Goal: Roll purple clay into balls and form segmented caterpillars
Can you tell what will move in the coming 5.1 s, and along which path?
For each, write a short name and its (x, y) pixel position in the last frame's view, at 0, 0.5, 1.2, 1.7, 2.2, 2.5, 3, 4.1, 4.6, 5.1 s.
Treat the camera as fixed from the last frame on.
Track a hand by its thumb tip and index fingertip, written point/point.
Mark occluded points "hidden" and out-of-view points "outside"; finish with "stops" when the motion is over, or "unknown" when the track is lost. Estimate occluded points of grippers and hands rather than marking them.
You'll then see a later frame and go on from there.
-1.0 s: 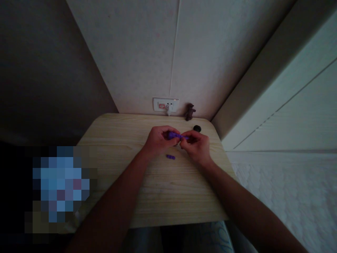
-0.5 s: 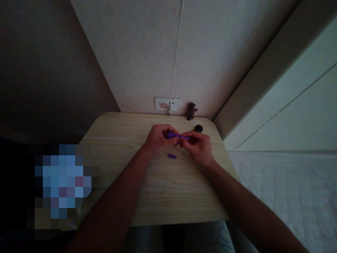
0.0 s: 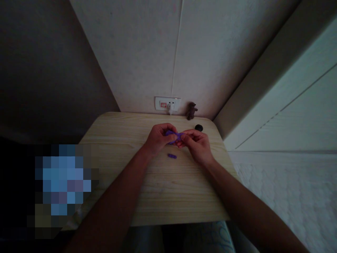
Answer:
large purple clay lump: (171, 135) (169, 134) (153, 125) stops
small purple clay ball: (181, 136) (185, 139) (190, 134) (193, 131) hidden hidden hidden (186, 134) stops
left hand: (179, 137)/(176, 133) (181, 138)/(177, 137) (159, 123)/(158, 121) (160, 126)/(159, 122) (156, 125)/(154, 120) (153, 123)/(151, 118) (152, 123)/(150, 118) (150, 122)/(149, 117) unknown
right hand: (181, 136)/(180, 135) (178, 140)/(180, 138) (182, 132)/(180, 127) (188, 129)/(185, 132) (189, 131)/(188, 143) (189, 129)/(190, 139) (186, 130)/(181, 134) (186, 130)/(181, 132) (182, 135)/(181, 128) (184, 132)/(183, 132)

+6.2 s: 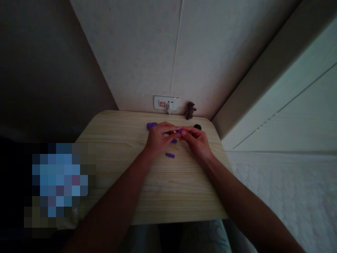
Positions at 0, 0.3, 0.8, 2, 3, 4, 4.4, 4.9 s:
left hand: (181, 133)/(182, 128) (178, 126)/(178, 123) (182, 133)/(180, 135) (182, 132)/(178, 128) (183, 132)/(180, 130) (184, 130)/(181, 128) (185, 131)/(179, 127) (183, 129)/(181, 127)

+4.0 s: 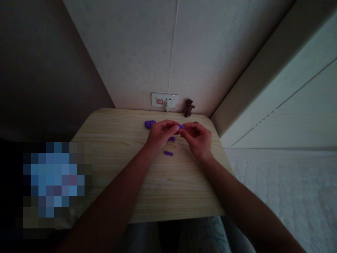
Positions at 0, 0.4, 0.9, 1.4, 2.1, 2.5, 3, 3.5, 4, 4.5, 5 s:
right hand: (178, 131)/(183, 127) (179, 130)/(179, 129) (181, 129)/(179, 128) (180, 131)/(179, 128) (178, 132)/(176, 124) (183, 130)/(181, 119) (179, 130)/(178, 129) (178, 132)/(179, 130) (184, 127)/(182, 125) (181, 128)/(179, 130) (179, 130)/(180, 124)

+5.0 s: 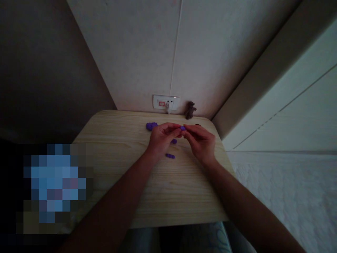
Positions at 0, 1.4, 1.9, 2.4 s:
small purple clay ball: (183, 128) (183, 134) (189, 131) (183, 133)
right hand: (181, 133)/(182, 127) (177, 139)/(178, 131) (182, 133)/(182, 135) (177, 137)/(180, 130)

